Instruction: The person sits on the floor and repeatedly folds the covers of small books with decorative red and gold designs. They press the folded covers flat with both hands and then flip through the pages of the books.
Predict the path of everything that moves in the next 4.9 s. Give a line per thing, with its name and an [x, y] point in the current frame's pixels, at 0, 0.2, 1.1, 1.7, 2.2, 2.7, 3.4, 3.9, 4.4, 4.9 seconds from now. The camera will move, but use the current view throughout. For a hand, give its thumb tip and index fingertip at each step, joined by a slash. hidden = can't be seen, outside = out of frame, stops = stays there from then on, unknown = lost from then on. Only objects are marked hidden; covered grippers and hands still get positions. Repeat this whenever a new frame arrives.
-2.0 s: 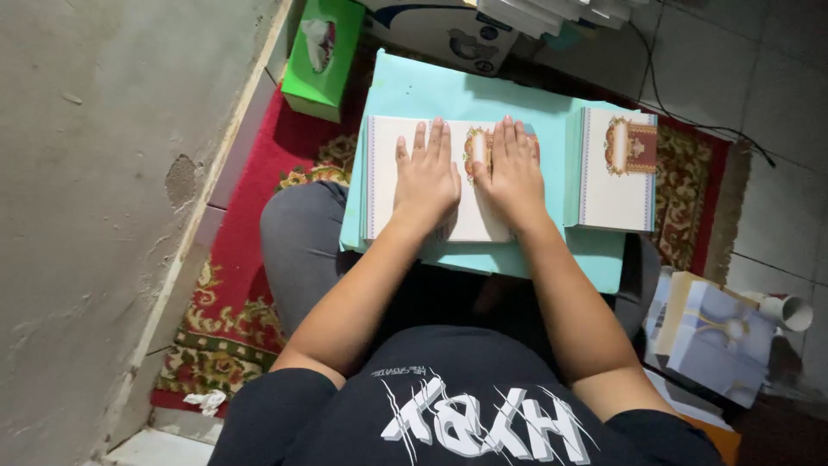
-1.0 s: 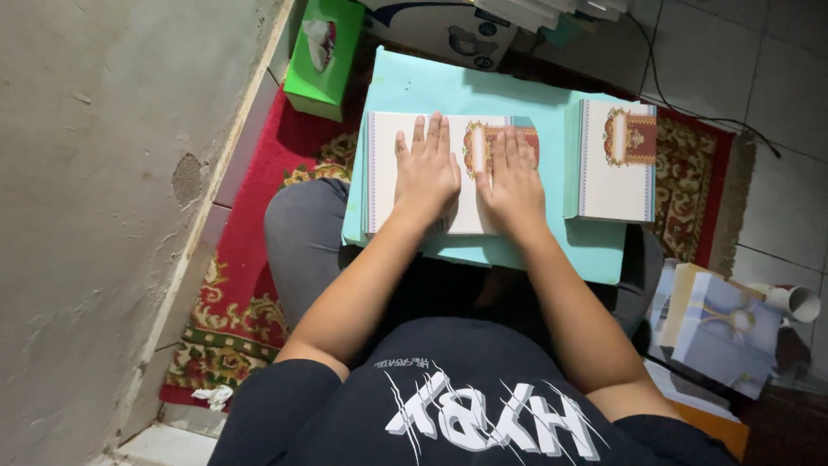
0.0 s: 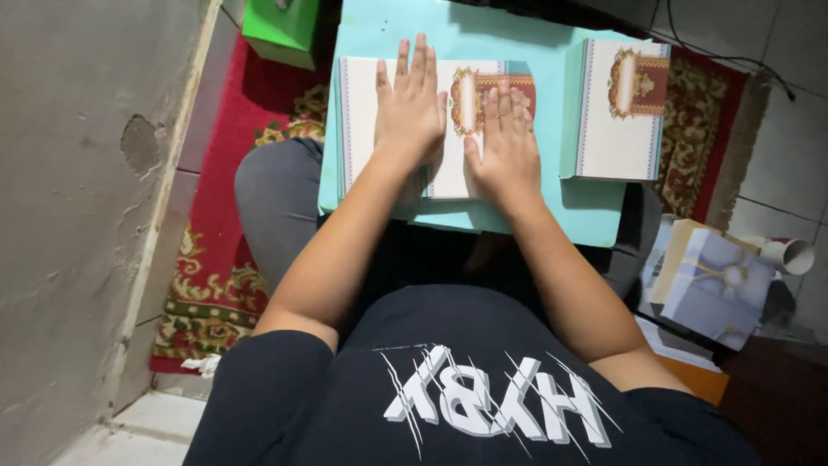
cream cover with red and gold design: [622, 110] [622, 110] [622, 110] [622, 110] [618, 102] [495, 131] [444, 139] [444, 129] stops
left hand: [444, 92]/[425, 48] [442, 134]/[428, 91] [445, 101]/[425, 54] [439, 99]/[426, 55] [440, 112]/[457, 76] [430, 127]/[441, 86] [363, 112]/[335, 80] [436, 142]/[391, 90] stops
right hand: [469, 138]/[497, 91] [469, 133]/[496, 86] [456, 148]/[491, 95] [603, 149]/[682, 120] [620, 142]/[659, 132] [555, 159]/[548, 132] [533, 160]/[542, 163] [529, 159]/[535, 157] [487, 153]/[498, 130] [469, 137]/[493, 90]

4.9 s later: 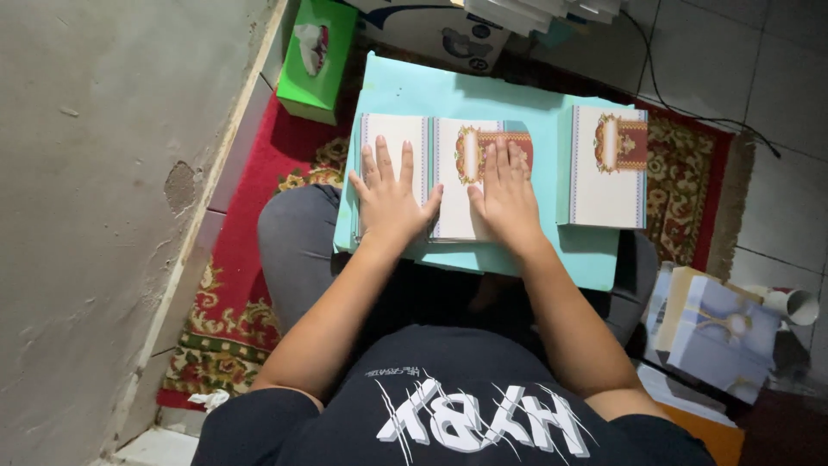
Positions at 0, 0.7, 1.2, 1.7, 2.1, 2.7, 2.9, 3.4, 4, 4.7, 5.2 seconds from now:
left hand: [439, 189]/[407, 146] [436, 185]/[407, 149] [434, 182]/[405, 148] [446, 157]/[440, 121] [449, 167]/[444, 129] [446, 164]/[438, 128] [449, 187]/[443, 149] [444, 192]/[443, 154] stops
right hand: [470, 186]/[491, 148] [463, 191]/[493, 151] [472, 186]/[491, 147] [466, 198]/[488, 155] [467, 200]/[488, 157] [468, 198]/[488, 157] [467, 197]/[487, 155] [579, 171]/[605, 153] [569, 192]/[651, 160] [573, 193]/[644, 175] [573, 195]/[649, 177]

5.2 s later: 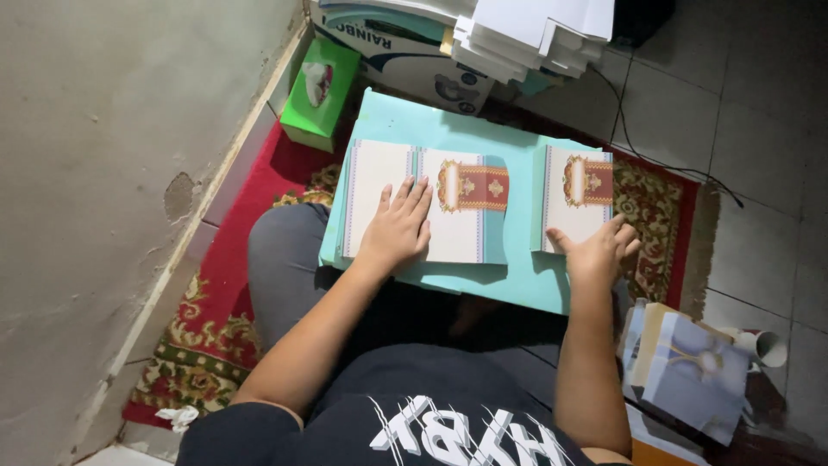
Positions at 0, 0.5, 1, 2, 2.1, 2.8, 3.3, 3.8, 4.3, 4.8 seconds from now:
cream cover with red and gold design: [577, 201] [577, 201] [583, 202] [555, 203] [511, 225] [461, 239] [459, 233] [472, 254] [435, 212] [435, 208]
left hand: [426, 224]/[430, 188] [428, 225]/[434, 188] [432, 227]/[436, 193] [429, 221]/[439, 193] [446, 228]/[457, 201] [430, 225]/[473, 226] [437, 233]/[444, 216] [457, 262]/[450, 218] [366, 218]/[348, 185] [433, 220]/[429, 190]
right hand: [549, 230]/[617, 217] [551, 234]/[614, 217] [581, 232]/[617, 221] [594, 228]/[606, 232] [547, 242]/[562, 244] [449, 261]/[455, 262] [449, 253]/[480, 268] [444, 255]/[461, 250] [492, 237]/[501, 230] [493, 235]/[501, 229]

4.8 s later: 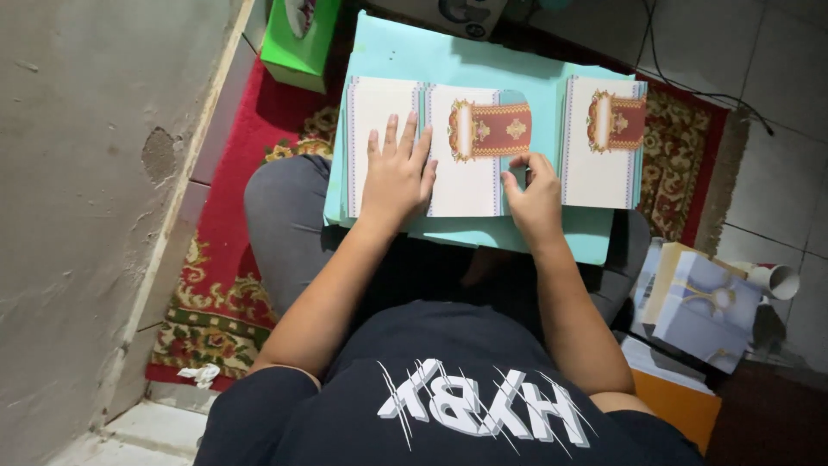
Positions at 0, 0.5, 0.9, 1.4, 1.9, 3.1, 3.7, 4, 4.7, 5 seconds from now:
stack of unfolded red and gold printed covers: [437, 150] [437, 150] [437, 150] [437, 150] [437, 150] [437, 144] [460, 149] [465, 143] stops
cream cover with red and gold design: [439, 149] [438, 146] [438, 146] [438, 146] [438, 146] [437, 144] [460, 148] stops
left hand: [436, 163]/[431, 128] [432, 164]/[436, 128] [447, 142]/[429, 104] [449, 117]/[423, 78] [446, 116]/[427, 79] [406, 154]/[328, 109] [366, 139]/[353, 125] [382, 141]/[352, 97] [404, 148]/[416, 101] [417, 167]/[430, 100]
right hand: [503, 177]/[512, 170] [474, 151]/[491, 115] [466, 165]/[490, 121] [463, 172]/[492, 127] [458, 152]/[484, 114] [474, 164]/[513, 117] [517, 145]/[531, 121] [528, 156]/[567, 129] [522, 161]/[532, 112] [517, 163]/[525, 112]

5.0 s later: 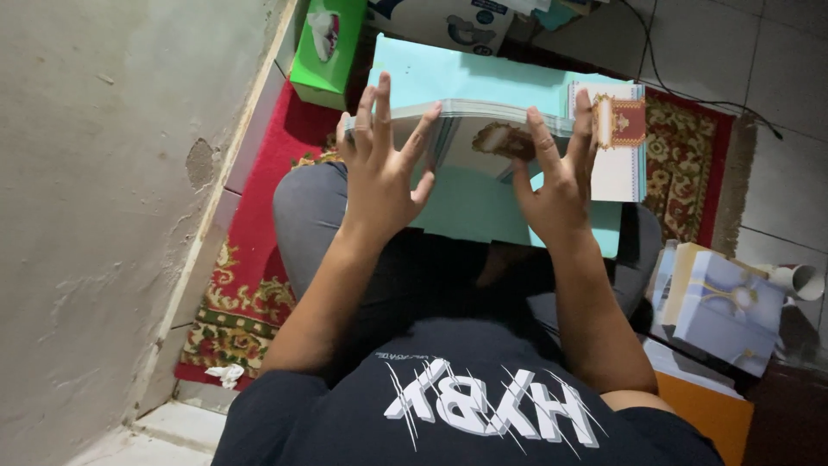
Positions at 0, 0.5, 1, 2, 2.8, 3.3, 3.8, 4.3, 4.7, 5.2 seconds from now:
stack of unfolded red and gold printed covers: [466, 138] [463, 139] [464, 142] [450, 154] stops
cream cover with red and gold design: [466, 142] [463, 143] [464, 148] [449, 155] stops
cream cover with red and gold design: [611, 141] [611, 141] [611, 141] [611, 141] [611, 141] [611, 141] [611, 141] [593, 146] [577, 144] [518, 165]
left hand: [427, 168]/[436, 102] [427, 155]/[440, 106] [397, 154]/[377, 138] [450, 163]/[450, 132] [447, 162]/[444, 128] [447, 164]/[445, 129] [448, 163]/[448, 129] [448, 164]/[448, 131] [448, 163]/[449, 132] [452, 172]/[460, 140]
right hand: [523, 162]/[527, 111] [526, 159]/[526, 114] [509, 152]/[517, 142] [497, 159]/[509, 155] [483, 156]/[503, 116] [529, 168]/[527, 150] [577, 180]/[649, 153] [622, 169]/[623, 176] [576, 164]/[614, 161] [559, 187]/[561, 184]

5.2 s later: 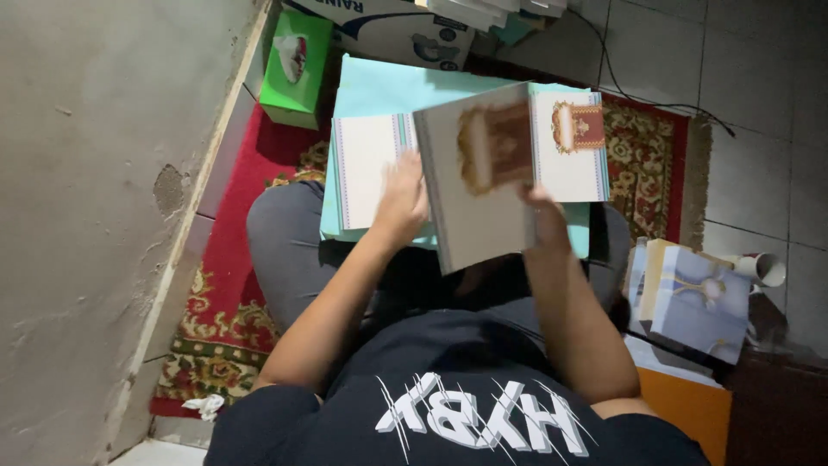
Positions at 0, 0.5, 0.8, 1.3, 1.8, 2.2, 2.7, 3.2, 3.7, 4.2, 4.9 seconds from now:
cream cover with red and gold design: [479, 176] [415, 180] [428, 167] [425, 172] stops
left hand: [420, 186]/[426, 154] [408, 186]/[399, 178] [363, 178]/[348, 173] [369, 186]/[360, 159] [396, 184]/[355, 159] [417, 190]/[367, 153] [408, 190]/[371, 154] [417, 158]/[413, 126] [418, 164]/[412, 130] [423, 166]/[416, 129] [418, 160]/[410, 127]
right hand: [519, 195]/[522, 193] [449, 192]/[467, 198] [491, 183]/[494, 168] [483, 178]/[492, 168] [445, 237]/[468, 170] [449, 228]/[467, 167] [437, 157]/[456, 128] [445, 156]/[460, 124] [442, 158]/[460, 123] [438, 169]/[463, 132] [447, 186]/[464, 145]

